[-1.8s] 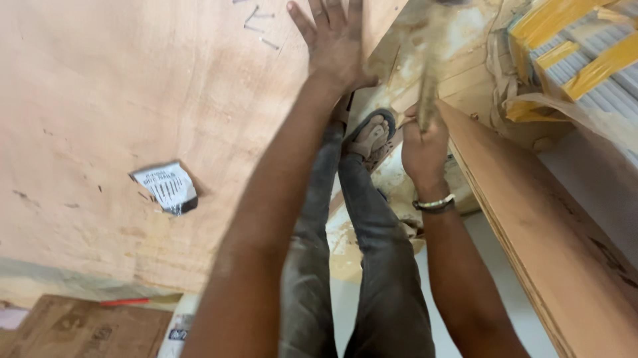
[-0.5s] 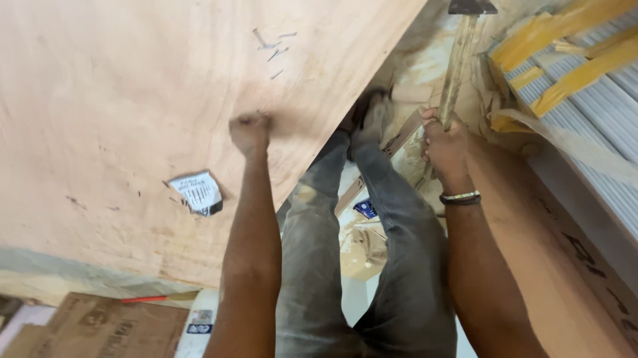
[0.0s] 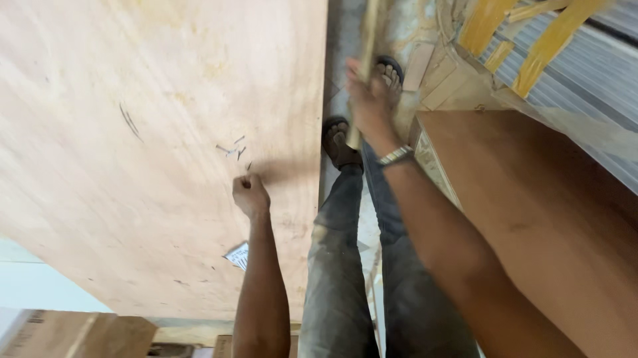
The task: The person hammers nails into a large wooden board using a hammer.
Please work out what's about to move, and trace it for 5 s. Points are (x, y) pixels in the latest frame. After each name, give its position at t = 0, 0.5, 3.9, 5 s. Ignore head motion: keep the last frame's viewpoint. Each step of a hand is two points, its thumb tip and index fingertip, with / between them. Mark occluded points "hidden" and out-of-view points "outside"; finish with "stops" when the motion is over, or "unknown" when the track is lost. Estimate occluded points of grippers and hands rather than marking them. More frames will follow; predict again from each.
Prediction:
small hammer with pale wooden handle: (368, 50) (398, 39) (420, 30) outside
left hand: (254, 176)/(256, 183) outside unknown
right hand: (350, 80)/(350, 62) (384, 88)/(376, 79) (424, 41)/(404, 34) (364, 31)/(354, 40)

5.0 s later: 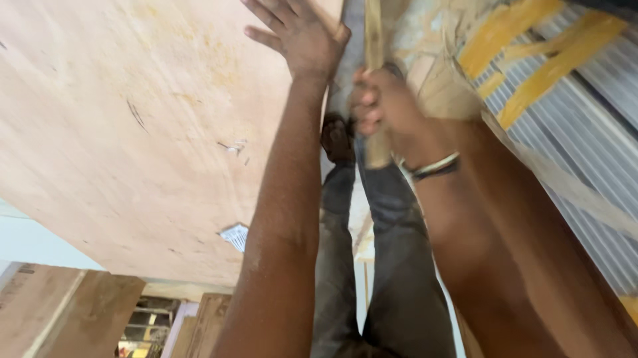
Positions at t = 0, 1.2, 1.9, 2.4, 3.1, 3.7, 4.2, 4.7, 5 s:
small hammer with pale wooden handle: (374, 50) outside (396, 61) (389, 57) (592, 71) (367, 69) (395, 70) (410, 67) (421, 85)
left hand: (344, 25)/outside (343, 28)/outside (339, 19)/outside (334, 15)/outside (343, 20)/outside (348, 13)/outside (353, 7)/outside (346, 29)/(319, 8) (352, 27)/outside
right hand: (368, 78)/(359, 82) (417, 45)/(392, 38) (393, 95)/(385, 93) (387, 95)/(378, 91) (556, 128)/(504, 154) (357, 97)/(347, 99) (389, 125)/(387, 113) (384, 111)/(387, 109) (386, 118)/(385, 110)

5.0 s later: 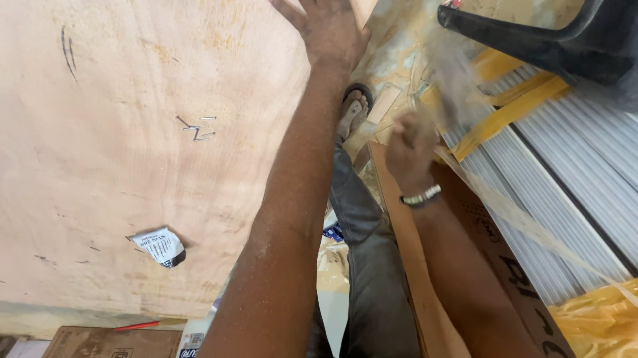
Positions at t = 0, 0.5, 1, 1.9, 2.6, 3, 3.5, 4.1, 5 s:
small hammer with pale wooden handle: (434, 94) (398, 63) (439, 89) (412, 46) (430, 80) (403, 82) (373, 72) (387, 120) (440, 62)
left hand: (366, 28)/outside (363, 31)/outside (364, 25)/outside (370, 23)/outside (349, 111)/(317, 23) (332, 149)/(306, 77) (223, 169)/(191, 159) (211, 131)/(196, 125) (169, 48)/(166, 56)
right hand: (392, 120)/(393, 113) (393, 122)/(389, 113) (400, 106)/(394, 99) (394, 105)/(391, 98) (389, 117)/(387, 113) (370, 113)/(368, 108) (363, 114)/(367, 111) (377, 154)/(374, 152) (428, 106)/(421, 104)

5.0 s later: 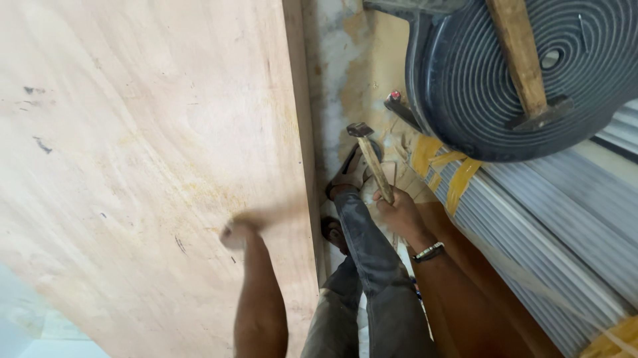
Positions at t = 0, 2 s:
small hammer with pale wooden handle: (375, 167) (375, 150)
right hand: (379, 201)/(375, 199) (375, 184)/(369, 181)

